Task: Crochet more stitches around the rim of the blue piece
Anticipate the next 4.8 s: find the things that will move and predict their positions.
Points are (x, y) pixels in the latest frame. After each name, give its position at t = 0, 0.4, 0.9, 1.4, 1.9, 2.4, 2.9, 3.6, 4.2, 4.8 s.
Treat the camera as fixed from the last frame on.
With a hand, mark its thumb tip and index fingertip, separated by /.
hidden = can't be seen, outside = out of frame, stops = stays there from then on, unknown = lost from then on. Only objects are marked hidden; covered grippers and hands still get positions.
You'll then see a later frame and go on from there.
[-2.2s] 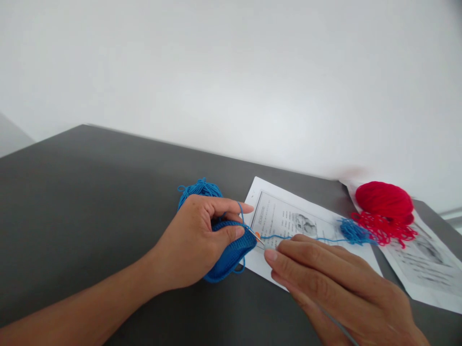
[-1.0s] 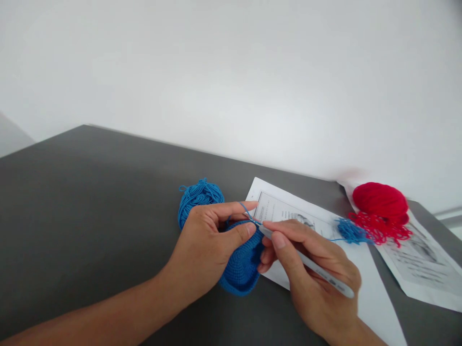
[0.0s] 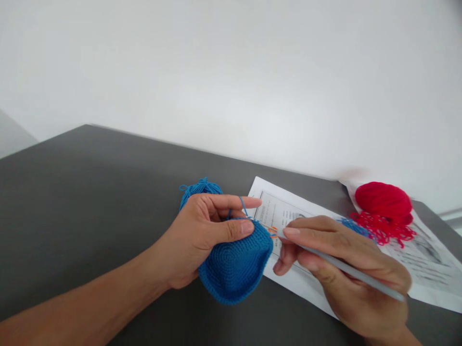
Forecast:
blue crocheted piece: (235, 260) (229, 262) (225, 261) (222, 265) (224, 267) (238, 268) (241, 267) (241, 268) (242, 261) (245, 257)
gray-handled crochet hook: (332, 259) (338, 266) (340, 269) (343, 271) (343, 255) (292, 233) (301, 232) (298, 235) (296, 239) (293, 238)
left hand: (268, 227)/(263, 203) (263, 232)/(262, 214) (259, 237)/(260, 222) (259, 243)/(254, 243) (259, 245)/(261, 241) (274, 244)/(261, 243) (273, 241)/(262, 242) (266, 239)/(262, 210) (256, 230)/(265, 232) (250, 224)/(244, 249)
right hand: (298, 258)/(288, 233) (299, 262)/(288, 237) (302, 268)/(287, 245) (302, 271)/(288, 248) (321, 257)/(304, 241) (290, 232)/(280, 225) (299, 230)/(287, 220) (290, 233)/(278, 223) (284, 237)/(271, 226) (270, 242)/(261, 223)

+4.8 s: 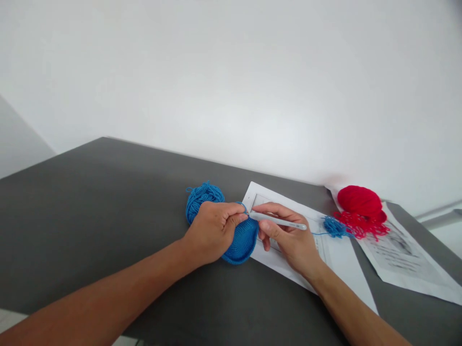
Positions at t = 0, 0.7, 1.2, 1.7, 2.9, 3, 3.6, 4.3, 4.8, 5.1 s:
blue crocheted piece: (240, 237) (249, 247) (259, 261) (262, 269) (271, 234) (271, 233) (269, 250) (262, 241) stops
gray-handled crochet hook: (274, 220) (271, 210) (281, 235) (272, 235) (273, 212) (272, 212) (267, 230) (275, 229) (272, 228) (271, 228)
left hand: (244, 213)/(239, 232) (260, 234)/(254, 214) (268, 255)/(261, 232) (256, 253)/(253, 229) (259, 217)/(246, 230) (259, 217)/(246, 230) (259, 230)/(248, 233) (260, 209)/(254, 223) (258, 213)/(252, 224) (258, 216)/(253, 223)
right hand: (257, 222)/(252, 213) (251, 224)/(249, 212) (260, 238)/(256, 221) (262, 239)/(257, 221) (273, 235)/(270, 207) (273, 235)/(274, 216) (272, 235)/(270, 228) (283, 214)/(268, 229) (274, 225)/(267, 228) (268, 236)/(267, 229)

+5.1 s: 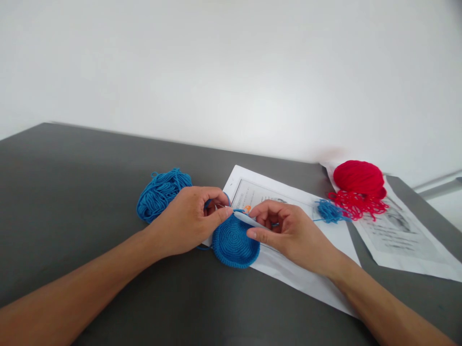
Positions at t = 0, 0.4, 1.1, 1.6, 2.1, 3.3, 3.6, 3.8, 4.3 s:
blue crocheted piece: (236, 239) (237, 240) (239, 240) (240, 241) (235, 250) (231, 260) (230, 260) (230, 266) (231, 276)
gray-handled crochet hook: (250, 221) (252, 221) (256, 221) (257, 218) (259, 218) (278, 214) (283, 217) (287, 216) (289, 217)
left hand: (233, 208)/(228, 216) (235, 227)/(235, 202) (232, 221)/(236, 199) (234, 221)/(238, 200) (240, 213)/(240, 205) (252, 226)/(247, 207) (254, 222)/(247, 203) (259, 225)/(246, 199) (264, 225)/(244, 196)
right hand: (244, 231)/(246, 221) (245, 233)/(248, 225) (247, 228)/(256, 230) (246, 226)/(257, 231) (243, 227)/(251, 228) (275, 213)/(268, 200) (276, 219)/(270, 201) (280, 216)/(270, 198) (284, 216)/(273, 205)

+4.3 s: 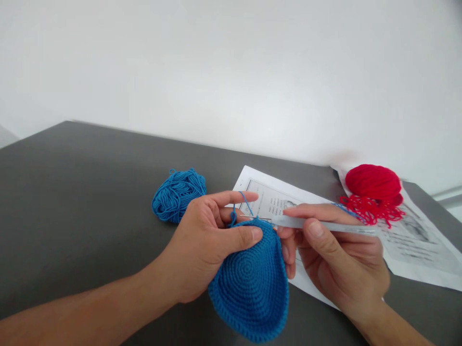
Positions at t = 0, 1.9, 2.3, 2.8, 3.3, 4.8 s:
blue crocheted piece: (250, 279) (250, 261) (248, 259) (245, 248) (237, 241) (232, 238)
gray-handled crochet hook: (312, 225) (311, 274) (317, 250) (307, 274) (285, 284) (320, 278)
left hand: (286, 231)/(259, 199) (268, 223)/(263, 197) (274, 222)/(259, 194) (276, 213)/(253, 187) (264, 205)/(252, 184) (255, 214)/(251, 189)
right hand: (306, 223)/(295, 212) (273, 252)/(272, 234) (286, 237)/(283, 224) (276, 252)/(265, 230) (262, 260)/(259, 235) (301, 253)/(275, 246)

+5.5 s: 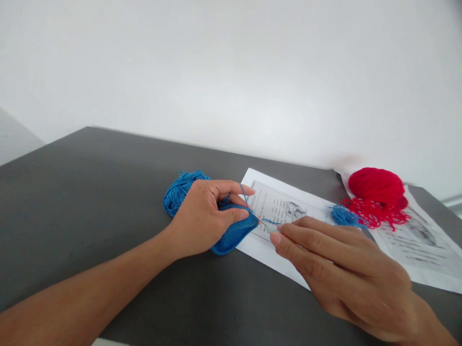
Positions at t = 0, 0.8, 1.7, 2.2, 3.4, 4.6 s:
blue crocheted piece: (232, 229) (243, 234) (234, 240) (227, 243) (241, 243) (243, 256)
gray-handled crochet hook: (271, 229) (301, 229) (330, 253) (341, 259) (298, 215) (321, 231)
left hand: (252, 210)/(256, 194) (262, 203)/(252, 185) (262, 212)/(261, 193) (264, 225)/(259, 209) (279, 222)/(264, 212) (279, 228)/(267, 200)
right hand: (300, 251)/(272, 244) (280, 217)/(273, 202) (294, 243)/(284, 226) (306, 251)/(292, 237) (293, 211)/(283, 202) (306, 231)/(293, 216)

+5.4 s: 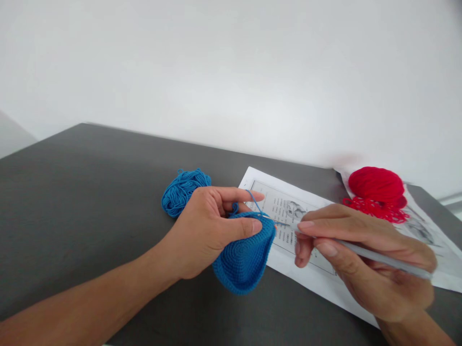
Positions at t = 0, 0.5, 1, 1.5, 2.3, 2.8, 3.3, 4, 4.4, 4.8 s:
blue crocheted piece: (243, 253) (244, 243) (241, 233) (253, 240) (250, 240) (242, 235) (235, 230) (243, 237) (240, 231) (242, 234)
gray-handled crochet hook: (348, 246) (343, 260) (338, 259) (327, 259) (319, 286) (324, 281) (331, 285) (300, 235) (304, 235) (300, 250)
left hand: (281, 230)/(266, 199) (271, 219)/(263, 194) (255, 211)/(261, 191) (274, 219)/(273, 195) (297, 213)/(275, 187) (273, 211)/(263, 189) (258, 211)/(259, 206) (268, 209)/(263, 189) (265, 210)/(258, 186) (275, 210)/(258, 181)
right hand: (313, 241)/(300, 229) (301, 247)/(285, 233) (296, 241)/(282, 222) (286, 244)/(279, 224) (297, 255)/(274, 243) (297, 250)/(278, 239) (305, 266)/(279, 261) (274, 226)/(265, 212) (278, 222)/(269, 213) (274, 232)/(265, 216)

